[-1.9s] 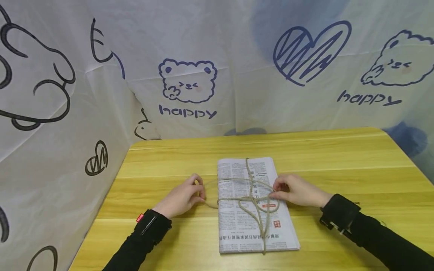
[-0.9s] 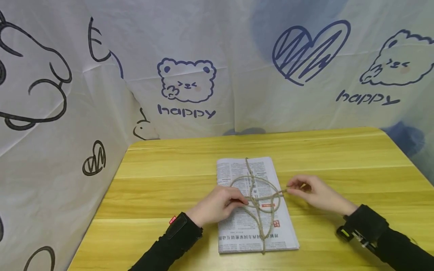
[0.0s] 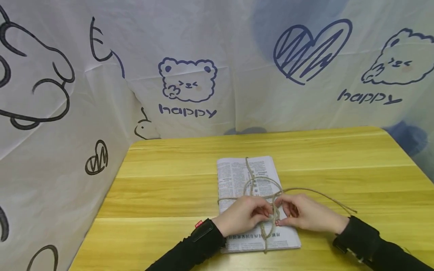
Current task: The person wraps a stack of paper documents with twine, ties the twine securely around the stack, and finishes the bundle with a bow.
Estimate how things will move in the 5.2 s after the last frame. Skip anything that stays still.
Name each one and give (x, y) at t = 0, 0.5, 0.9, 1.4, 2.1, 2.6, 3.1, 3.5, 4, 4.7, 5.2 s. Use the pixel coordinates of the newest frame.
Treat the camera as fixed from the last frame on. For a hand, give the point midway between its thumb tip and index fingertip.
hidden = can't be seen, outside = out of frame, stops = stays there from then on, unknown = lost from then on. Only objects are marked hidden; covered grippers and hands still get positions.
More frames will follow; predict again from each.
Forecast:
brown jute twine: (266, 198) (266, 198) (266, 198) (263, 199) (274, 206) (267, 198) (254, 198) (256, 193) (254, 197) stops
left hand: (265, 213) (262, 211) (258, 207) (239, 186) (284, 190) (282, 162) (218, 140) (174, 139) (153, 153) (212, 183) (227, 184)
right hand: (271, 212) (274, 212) (278, 217) (323, 225) (304, 228) (314, 227) (329, 212) (348, 201) (361, 205) (315, 210) (277, 230)

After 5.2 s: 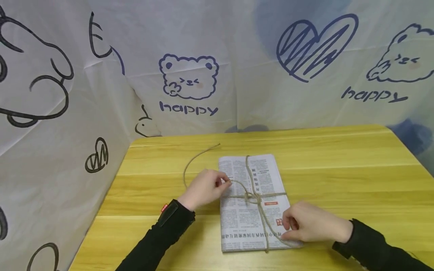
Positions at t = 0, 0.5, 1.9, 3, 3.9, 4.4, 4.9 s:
left hand: (229, 183) (235, 166) (241, 208) (210, 189) (203, 182) (224, 191) (215, 183)
right hand: (279, 230) (276, 236) (257, 171) (284, 185) (298, 175) (285, 192) (295, 197)

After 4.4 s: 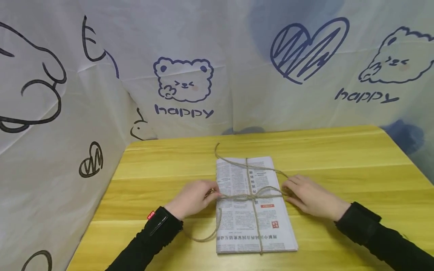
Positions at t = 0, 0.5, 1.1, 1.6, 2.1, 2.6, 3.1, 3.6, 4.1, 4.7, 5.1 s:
left hand: (220, 193) (211, 186) (202, 192) (176, 183) (207, 181) (228, 193) (223, 193) (218, 195) (212, 195) (228, 184) (237, 170)
right hand: (281, 193) (291, 198) (304, 201) (328, 187) (297, 179) (285, 194) (296, 193) (295, 196) stops

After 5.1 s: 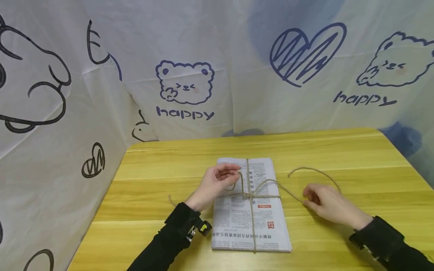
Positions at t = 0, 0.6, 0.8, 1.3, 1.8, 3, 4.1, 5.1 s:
left hand: (237, 171) (238, 168) (234, 166) (225, 170) (211, 185) (237, 165) (237, 178) (236, 166)
right hand: (297, 197) (286, 190) (283, 188) (287, 190) (288, 195) (304, 201) (257, 150) (244, 169)

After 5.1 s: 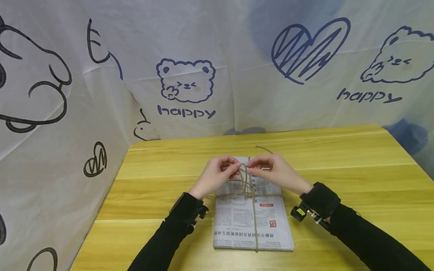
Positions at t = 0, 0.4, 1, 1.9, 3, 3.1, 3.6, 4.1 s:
left hand: (237, 165) (239, 165) (218, 170) (199, 174) (248, 208) (241, 203) (241, 168) (243, 166)
right hand: (246, 168) (244, 171) (257, 173) (261, 170) (261, 169) (261, 169) (258, 169) (257, 167)

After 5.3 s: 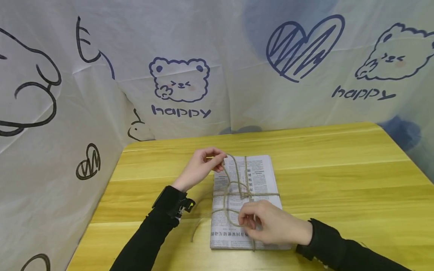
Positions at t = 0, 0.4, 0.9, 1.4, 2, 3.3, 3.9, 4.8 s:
left hand: (225, 157) (239, 159) (239, 159) (234, 157) (240, 157) (235, 164) (234, 170) (228, 183)
right hand: (239, 222) (257, 194) (251, 197) (247, 189) (247, 184) (247, 180) (248, 179) (255, 172)

